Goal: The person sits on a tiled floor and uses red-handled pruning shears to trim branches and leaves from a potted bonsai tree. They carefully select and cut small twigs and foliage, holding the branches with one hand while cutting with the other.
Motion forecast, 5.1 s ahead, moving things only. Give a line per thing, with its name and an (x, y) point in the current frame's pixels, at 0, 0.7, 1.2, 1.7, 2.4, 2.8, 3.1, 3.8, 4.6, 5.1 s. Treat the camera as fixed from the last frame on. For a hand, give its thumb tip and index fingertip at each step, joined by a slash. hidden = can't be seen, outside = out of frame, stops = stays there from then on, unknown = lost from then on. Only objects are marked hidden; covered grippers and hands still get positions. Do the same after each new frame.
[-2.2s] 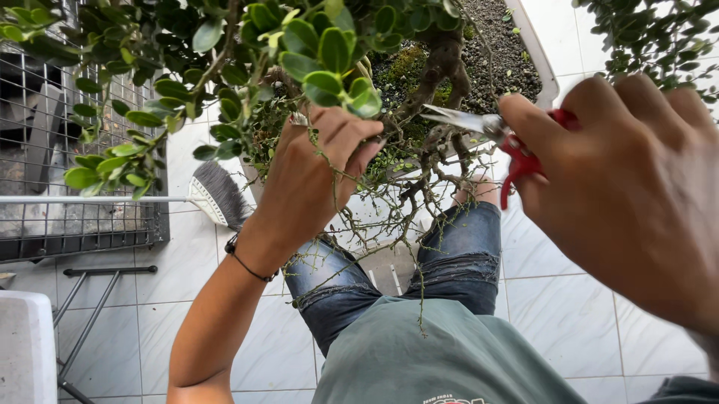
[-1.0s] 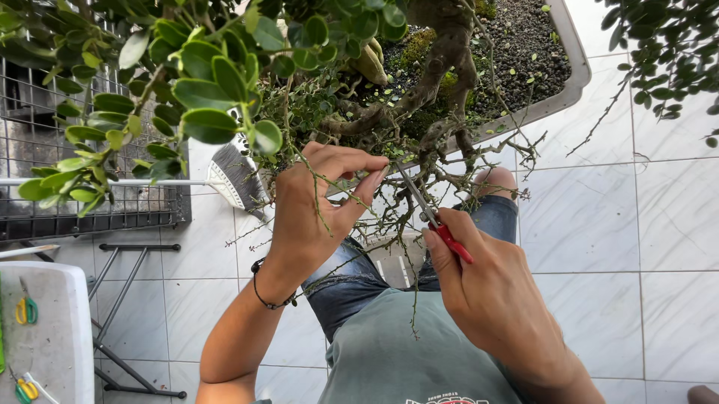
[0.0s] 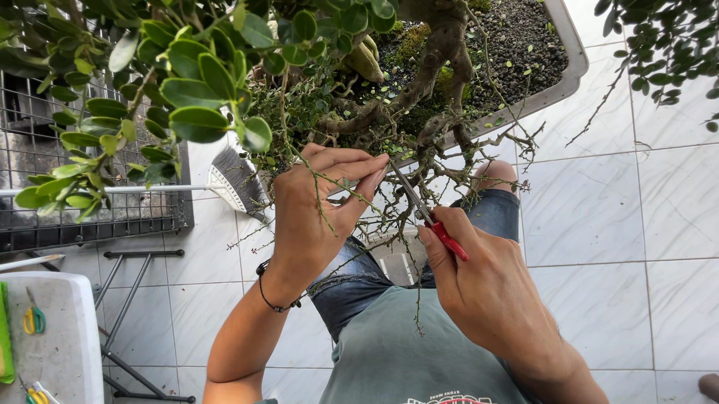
red-handled pruning shears: (435, 226) (455, 217) (457, 210) (455, 208) (467, 216) (477, 219) (491, 221) (488, 229) (668, 325) outside
left hand: (381, 178)/(388, 167) (387, 166)/(390, 152) (401, 159)/(399, 152) (399, 159)/(402, 151) (400, 161)/(398, 139) (417, 153)/(418, 134) (417, 148)/(423, 143) (391, 132)/(415, 155) (420, 154)/(444, 158) (414, 175)/(430, 157)
right hand: (426, 243)/(432, 229) (444, 232)/(469, 228) (444, 223)/(474, 224) (448, 222)/(478, 224) (453, 230)/(484, 239) (464, 235)/(493, 240) (476, 237)/(503, 241) (474, 243)/(505, 254) (646, 340)/(638, 316) outside

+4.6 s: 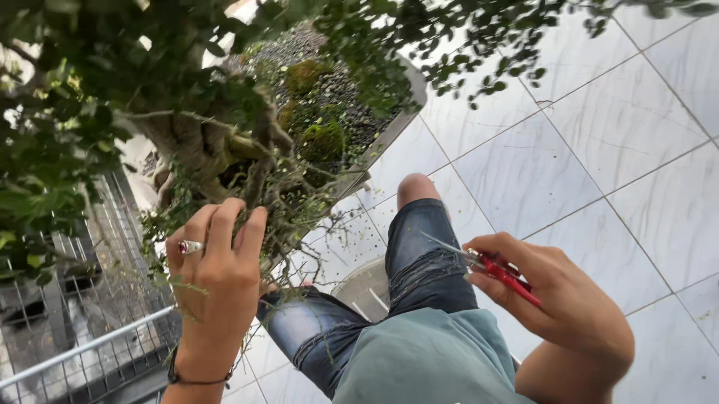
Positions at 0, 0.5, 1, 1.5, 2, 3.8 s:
red-handled pruning shears: (488, 265) (583, 261) (578, 171) (674, 104) (628, 49) hidden
potted bonsai tree: (242, 129) (242, 129) (242, 129) (242, 129) (383, 26) (292, 205)
left hand: (237, 229)/(256, 223) (254, 242)/(256, 224) (423, 362)/(417, 357) (332, 217)/(336, 216) (302, 200)/(303, 188) (340, 320)/(360, 307)
right hand: (475, 286)/(470, 268) (558, 275)/(547, 252) (577, 190)/(577, 188) (659, 89)/(663, 105) (602, 36)/(618, 41) (373, 295)/(365, 287)

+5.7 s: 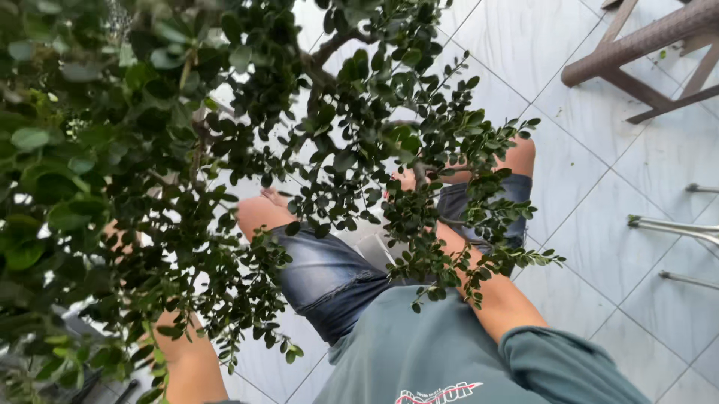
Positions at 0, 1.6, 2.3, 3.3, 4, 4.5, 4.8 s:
red-handled pruning shears: hidden hidden hidden (567, 262) (552, 268) (555, 266) (564, 265)
potted bonsai tree: (202, 129) (143, 156) (352, 234) stops
left hand: (166, 238)/(151, 230) (170, 225)/(176, 202) (365, 248)/(364, 231) (452, 272)/(454, 251) (462, 290)/(462, 259) stops
right hand: (389, 192)/(384, 196) (431, 163)/(406, 162) (461, 139)/(457, 136) (602, 241)/(571, 237) (590, 254)/(554, 241) (602, 248)/(566, 243) (613, 255)/(566, 237)

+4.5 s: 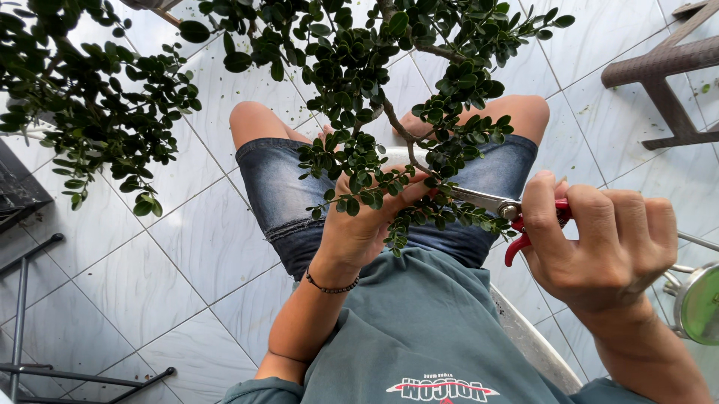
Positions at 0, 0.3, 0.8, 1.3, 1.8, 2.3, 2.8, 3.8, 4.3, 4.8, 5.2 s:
red-handled pruning shears: (517, 213) (528, 216) (520, 218) (513, 209) (516, 206) (509, 206) (501, 204) (507, 182) (525, 188) (516, 199) (550, 207)
left hand: (408, 202)/(414, 185) (407, 200)/(418, 183) (405, 201)/(418, 189) (417, 199)/(422, 184) (417, 198)/(421, 172) (414, 197)/(417, 163) (410, 196)/(420, 175) (413, 187)/(420, 188) (410, 192)/(430, 180) (411, 194)/(419, 169) (397, 215)/(412, 191)
right hand: (580, 201)/(542, 189) (588, 216)/(544, 182) (568, 202)/(540, 186) (574, 201)/(537, 181) (538, 192)/(516, 176) (529, 189)/(506, 180) (531, 197)/(496, 191) (510, 198)/(473, 174) (533, 167)/(507, 156) (563, 181)/(524, 159) (612, 203)/(549, 167)

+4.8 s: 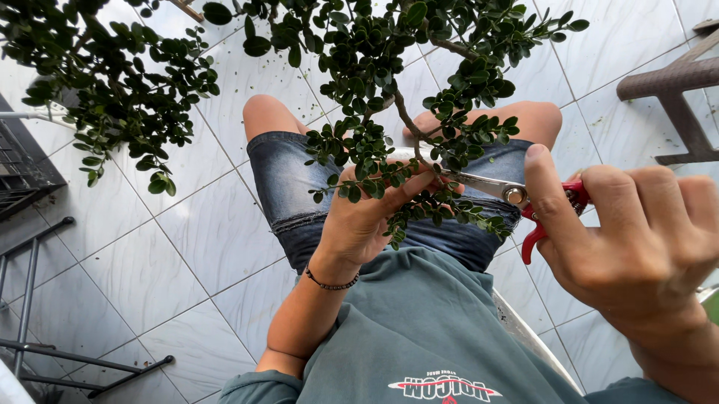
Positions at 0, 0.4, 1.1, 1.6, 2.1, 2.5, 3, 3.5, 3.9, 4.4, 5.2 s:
red-handled pruning shears: (524, 200) (557, 210) (521, 209) (523, 211) (523, 213) (519, 208) (514, 203) (507, 202) (503, 201) (506, 203) (555, 229)
left hand: (419, 190)/(429, 167) (405, 209)/(421, 187) (411, 218)/(415, 186) (413, 218)/(422, 202) (414, 220)/(427, 206) (414, 220)/(428, 193) (413, 217)/(430, 196) (414, 217)/(431, 198) (415, 217)/(432, 196) (413, 217)/(429, 195) (472, 246)/(473, 217)
right hand: (570, 183)/(533, 161) (618, 208)/(558, 170) (550, 191)/(523, 174) (567, 191)/(528, 176) (588, 193)/(537, 183) (516, 196)/(510, 180) (503, 189)/(502, 173) (502, 181)/(493, 172) (497, 187)/(488, 177) (506, 183)/(498, 173) (572, 208)/(549, 193)

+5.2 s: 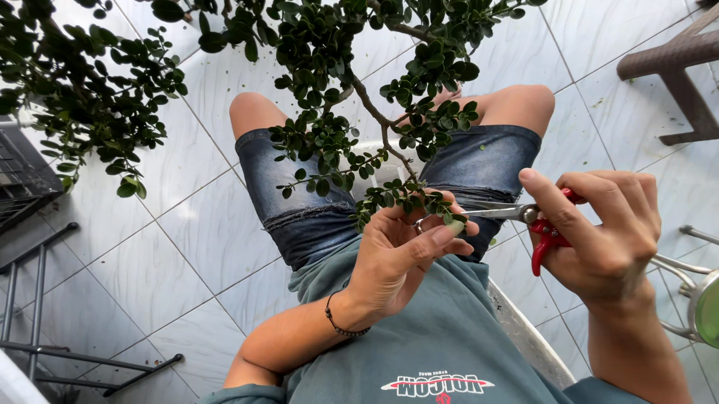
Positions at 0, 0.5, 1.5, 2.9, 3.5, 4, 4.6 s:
red-handled pruning shears: (536, 218) (508, 221) (496, 217) (474, 214) (523, 227) (510, 224) (510, 222)
left hand: (448, 239)/(450, 209) (442, 243)/(432, 221) (439, 239)/(433, 220) (442, 241)/(434, 219) (440, 223)/(444, 220) (426, 223)/(432, 218) (425, 224)/(430, 218)
right hand: (552, 195)/(529, 181) (544, 205)/(509, 187) (509, 202)/(491, 191) (468, 215)/(462, 200) (509, 241)/(486, 215) (504, 235)/(472, 209) (498, 240)/(476, 212)

